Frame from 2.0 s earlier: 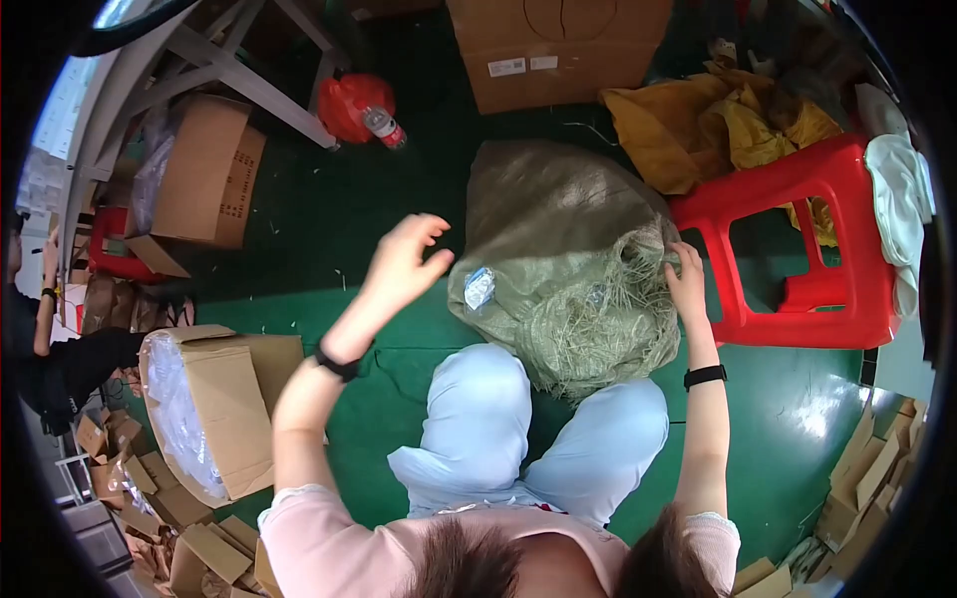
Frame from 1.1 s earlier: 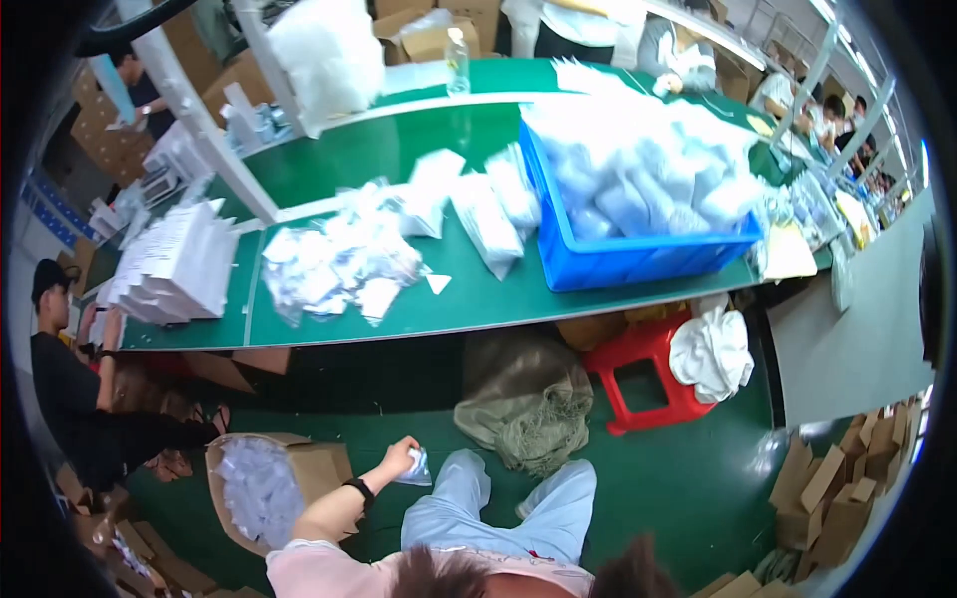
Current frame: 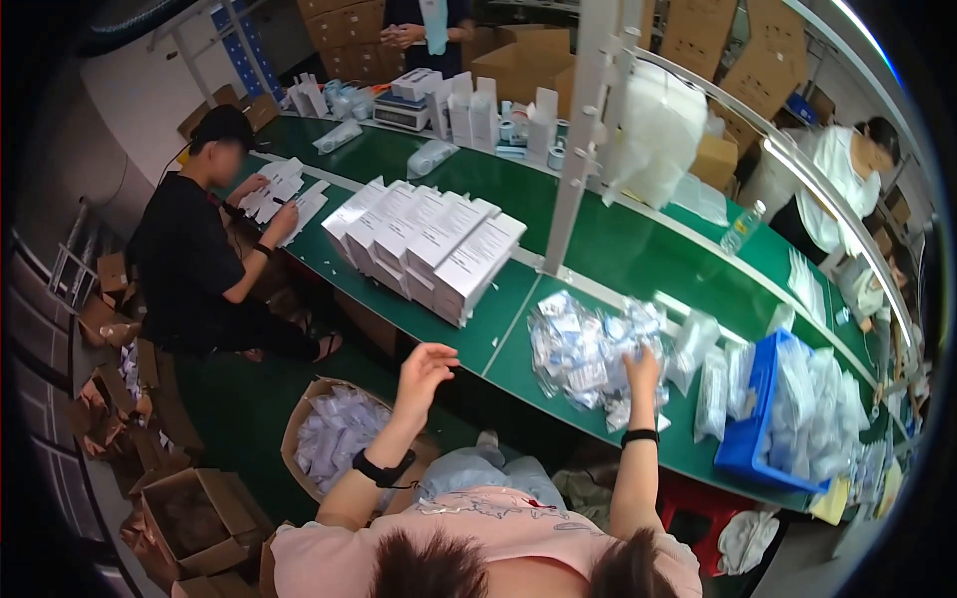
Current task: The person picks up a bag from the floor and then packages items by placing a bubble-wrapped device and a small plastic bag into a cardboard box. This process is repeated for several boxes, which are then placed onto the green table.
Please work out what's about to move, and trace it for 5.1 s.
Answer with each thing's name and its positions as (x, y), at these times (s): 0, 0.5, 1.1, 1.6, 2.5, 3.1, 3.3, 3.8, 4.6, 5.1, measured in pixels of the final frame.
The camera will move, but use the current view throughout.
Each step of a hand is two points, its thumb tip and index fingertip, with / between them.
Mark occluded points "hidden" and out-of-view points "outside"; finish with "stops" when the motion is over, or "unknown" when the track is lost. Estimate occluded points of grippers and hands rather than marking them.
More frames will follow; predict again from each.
bubble-wrapped device: (431, 157) (431, 157) (408, 159) (397, 161) (533, 287) (535, 325) (564, 338) (629, 331) (532, 288) (531, 278)
white cardboard box: (478, 262) (478, 262) (478, 262) (478, 262) (478, 262) (499, 274) (535, 293) (568, 313) (533, 278) (536, 270)
small plastic accessory bag: hidden hidden hidden hidden hidden hidden hidden hidden (639, 324) (641, 299)
left hand: (448, 372)/(448, 357) (263, 161)/(257, 150) (404, 178)/(401, 156) (400, 167)/(394, 161) (474, 277)/(500, 283) (487, 325)/(510, 284) (512, 341)/(514, 282) (544, 351)/(562, 294) (534, 317)/(513, 274) (529, 280)/(524, 274)
right hand: (627, 356)/(643, 343) (516, 322)/(526, 292) (444, 290)/(460, 269) (444, 275)/(455, 259) (568, 285)/(544, 250) (561, 298)/(538, 291) (586, 312)/(563, 300) (650, 292)/(652, 282) (654, 324)/(668, 316) (657, 305)/(655, 288)

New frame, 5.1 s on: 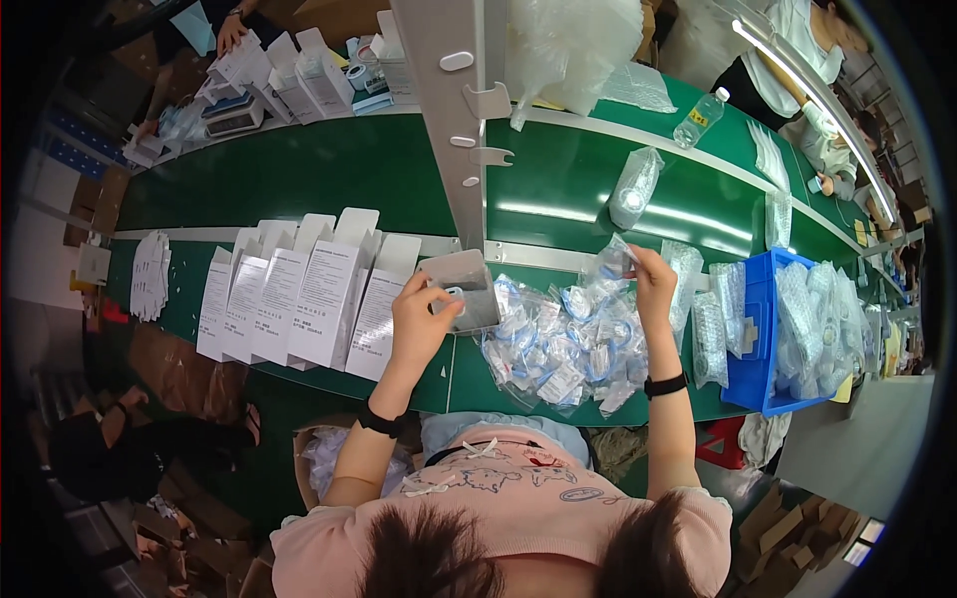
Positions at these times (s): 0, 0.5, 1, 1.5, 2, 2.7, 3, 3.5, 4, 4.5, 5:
white cardboard box: (462, 293) (461, 291) (459, 287) (611, 232) (500, 121) (475, 123) (457, 124) (407, 130) stops
small plastic accessory bag: (610, 266) (465, 310) (465, 297) (632, 245) hidden hidden hidden hidden hidden hidden hidden
bubble-wrapped device: (634, 187) (634, 187) (634, 187) (634, 187) (634, 187) (556, 174) (581, 235) (545, 267) (501, 262) (471, 299) (470, 290)
white cardboard box: (380, 311) (380, 311) (380, 311) (382, 304) (466, 343) (472, 325) (487, 292) (466, 290) (471, 268) (462, 289) (473, 287)
small plastic accessory bag: hidden hidden hidden hidden hidden hidden hidden hidden (618, 280) (611, 280) (481, 311)
left hand: (458, 306)/(449, 301) (454, 295)/(445, 292) (457, 293)/(448, 293) (424, 313)/(418, 266) (483, 391)/(501, 346) (487, 347)/(466, 282) (496, 331)/(470, 286) (497, 320)/(451, 309) (507, 309)/(456, 292) (473, 319)/(453, 287) (460, 294)/(449, 290)
right hand: (633, 268)/(626, 248) (488, 330)/(477, 321) (477, 314)/(474, 280) (594, 273)/(602, 246) (478, 141)/(521, 101) (570, 159)/(595, 147) (611, 229)/(614, 204) (526, 275)/(577, 244) (496, 274)/(505, 245) (621, 273)/(630, 262) (509, 329)/(510, 321)

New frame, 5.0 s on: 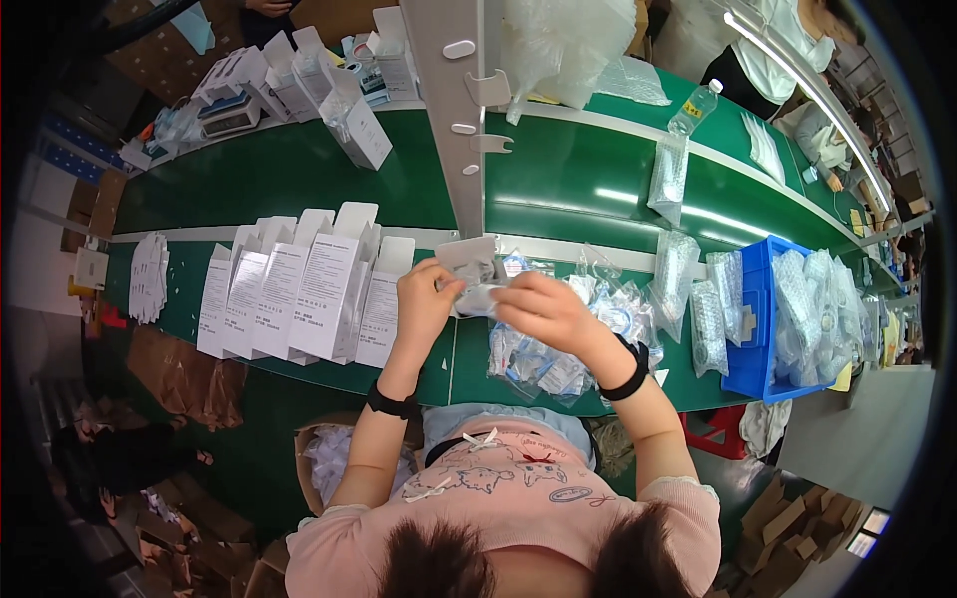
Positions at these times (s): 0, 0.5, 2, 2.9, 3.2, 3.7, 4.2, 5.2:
white cardboard box: (471, 277) (485, 260) (290, 141) stops
small plastic accessory bag: (481, 296) (485, 267) (487, 122) hidden hidden hidden hidden hidden
bubble-wrapped device: (667, 179) (667, 179) (627, 184) (477, 296) (450, 298) hidden hidden hidden
white cardboard box: (383, 306) (383, 306) (496, 332) (462, 285) (443, 291) (448, 286) (486, 288) (422, 146)
small plastic accessory bag: hidden hidden hidden (590, 271) (576, 284) (454, 308) (490, 294) (529, 138)
white cardboard box: hidden hidden (383, 305) (383, 305) (383, 305) (383, 305) (383, 305) (436, 360)
left hand: (459, 284)/(448, 280) (435, 289)/(395, 244) (479, 297)/(471, 264) (469, 330)/(434, 308) (451, 320)/(421, 292) (442, 300)/(430, 298) (466, 307)/(453, 293) (451, 349)/(429, 301)
right hand: (509, 316)/(509, 308) (486, 304)/(508, 248) (640, 180)/(645, 155) (589, 262)/(610, 239) (581, 281)/(582, 270) (477, 317)/(463, 314) (496, 329)/(503, 266) (651, 249)/(679, 226)

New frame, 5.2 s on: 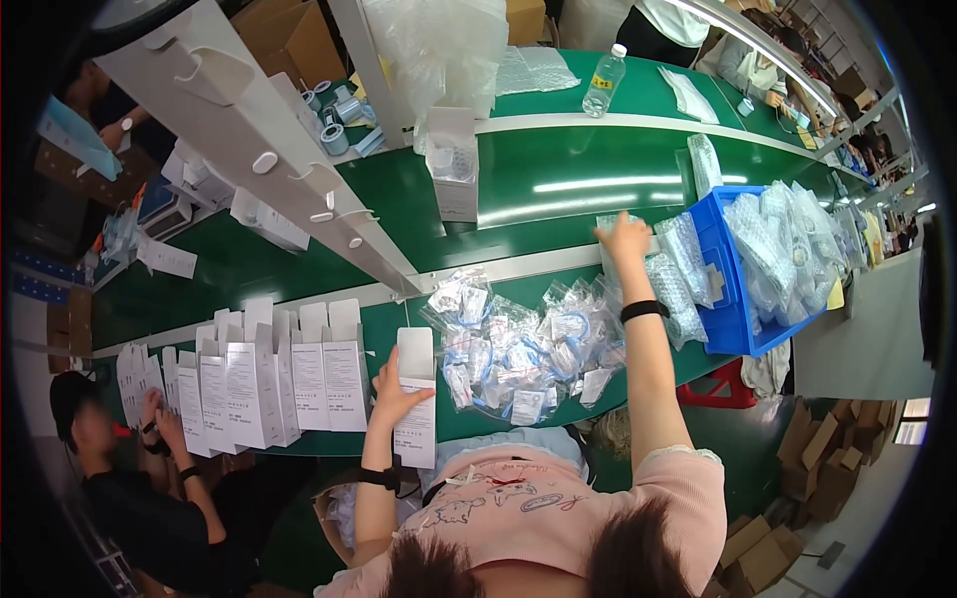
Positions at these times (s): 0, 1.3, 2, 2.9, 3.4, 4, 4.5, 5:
bubble-wrapped device: (622, 262) (421, 373) (414, 374) hidden hidden hidden hidden hidden
white cardboard box: (414, 404) (415, 375) (397, 380) (423, 355) (478, 191) (264, 271) stops
small plastic accessory bag: (461, 292) (458, 295) (440, 335) (436, 360) (478, 202) (419, 224) (419, 224) hidden
bubble-wrapped device: (704, 164) (704, 164) (704, 164) (704, 164) (704, 164) (590, 167) (538, 187) (376, 346)
white cardboard box: (344, 371) (344, 371) (344, 371) (344, 371) (407, 371) (418, 393) (438, 320) (431, 337)
left hand: (424, 391)/(392, 350) (442, 392)/(390, 383) (394, 377)/(384, 376) (389, 362)/(371, 346) (430, 406)/(398, 363) (428, 397)/(397, 349) (456, 360)/(423, 318) (464, 364)/(422, 351)
right hand: (603, 238)/(626, 207) (467, 279)/(463, 263) (460, 315)/(458, 294) (438, 389)/(436, 328) (467, 228)/(499, 182) (580, 204)/(593, 183) (551, 183)/(578, 143) (430, 338)/(427, 293)

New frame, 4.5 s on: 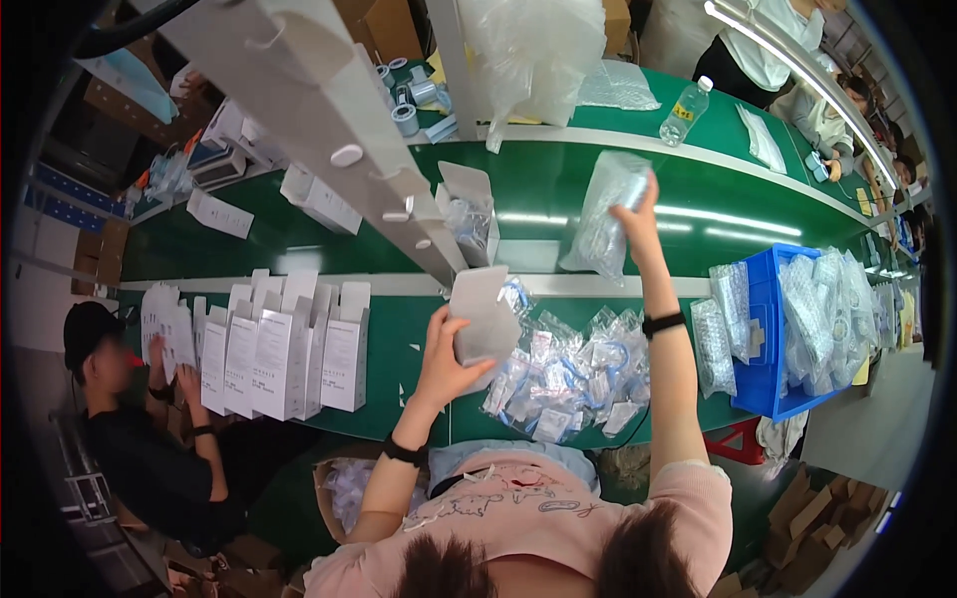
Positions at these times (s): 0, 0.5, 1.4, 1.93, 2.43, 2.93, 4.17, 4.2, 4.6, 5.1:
bubble-wrapped device: (609, 214) (457, 374) (404, 431) (385, 439) hidden hidden hidden hidden hidden hidden
white cardboard box: (481, 326) (470, 342) (439, 367) (437, 368) (433, 363) (436, 363) (617, 195) (614, 190) (363, 235) (363, 235)
small plastic accessory bag: hidden hidden (495, 316) (441, 404) (434, 380) hidden (603, 168) (600, 166) (543, 177) (543, 177)
white cardboard box: (345, 350) (345, 350) (345, 350) (345, 350) (345, 350) (345, 350) (396, 368) (434, 377) (480, 383) (481, 340)
left hand: (492, 368)/(466, 322) (497, 371)/(458, 353) (443, 372)/(431, 371) (433, 359)/(423, 360) (430, 357)/(421, 356) (435, 358)/(426, 357) (380, 425)/(366, 367) (416, 441)/(414, 379) (485, 400)/(466, 340) (491, 384)/(470, 314)
right hand: (616, 206)/(648, 169) (472, 345)/(480, 301) (512, 307)/(514, 288) (481, 396)/(470, 397) (464, 393)/(456, 388) (466, 393)/(461, 387) (586, 190)/(617, 170) (584, 180)/(618, 163) (670, 281)/(692, 262) (688, 335)/(702, 306)

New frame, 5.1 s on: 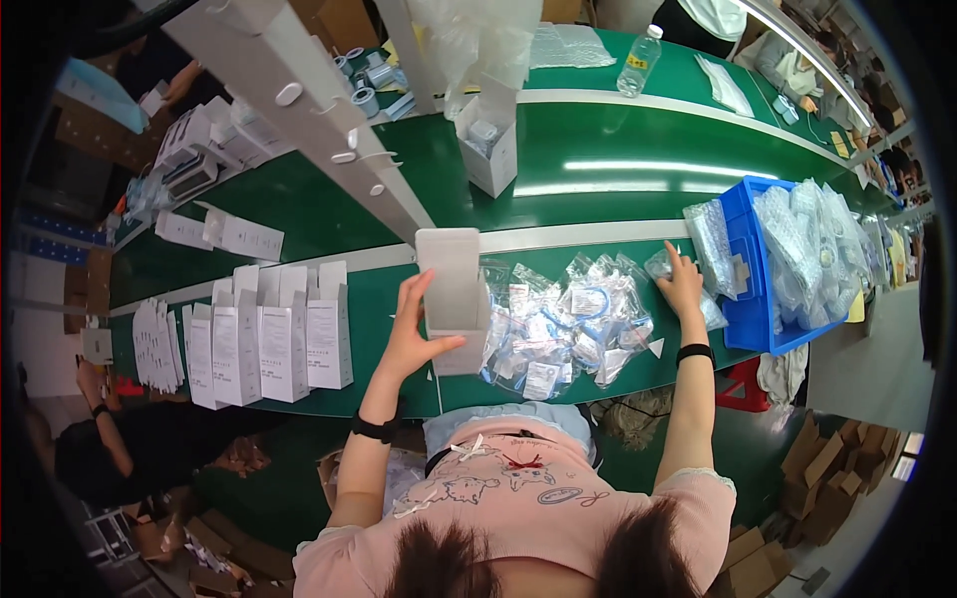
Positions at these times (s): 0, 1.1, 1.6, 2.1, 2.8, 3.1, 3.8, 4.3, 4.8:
bubble-wrapped device: (686, 290) (412, 353) (386, 344) (390, 345) hidden hidden hidden hidden hidden
white cardboard box: (453, 303) (415, 338) (410, 332) (414, 331) (412, 330) (466, 280) (503, 151) stops
small plastic accessory bag: hidden (484, 294) (479, 265) (505, 285) (423, 339) (474, 288) (502, 150) stops
bubble-wrapped device: (710, 247) (710, 247) (710, 247) (710, 247) (710, 247) (710, 247) (710, 247) (689, 251) (450, 256)
white cardboard box: (327, 329) (327, 329) (327, 329) (327, 329) (327, 329) (327, 329) (401, 355) (416, 316) (425, 289)
left hand: (464, 341)/(433, 272) (438, 358)/(392, 337) (410, 347)/(400, 328) (411, 337)/(402, 324) (400, 336)/(394, 335) (366, 335)/(335, 304) (387, 333)/(359, 304) (419, 336)/(385, 285) (460, 327)/(412, 307)
right hand: (667, 278)/(676, 248) (485, 302)/(483, 286) (502, 261)/(500, 247) (510, 273)/(506, 241) (447, 356)/(423, 319) (467, 338)/(476, 267) (621, 205)/(644, 185) (680, 237)/(695, 214) (450, 272)/(493, 228)

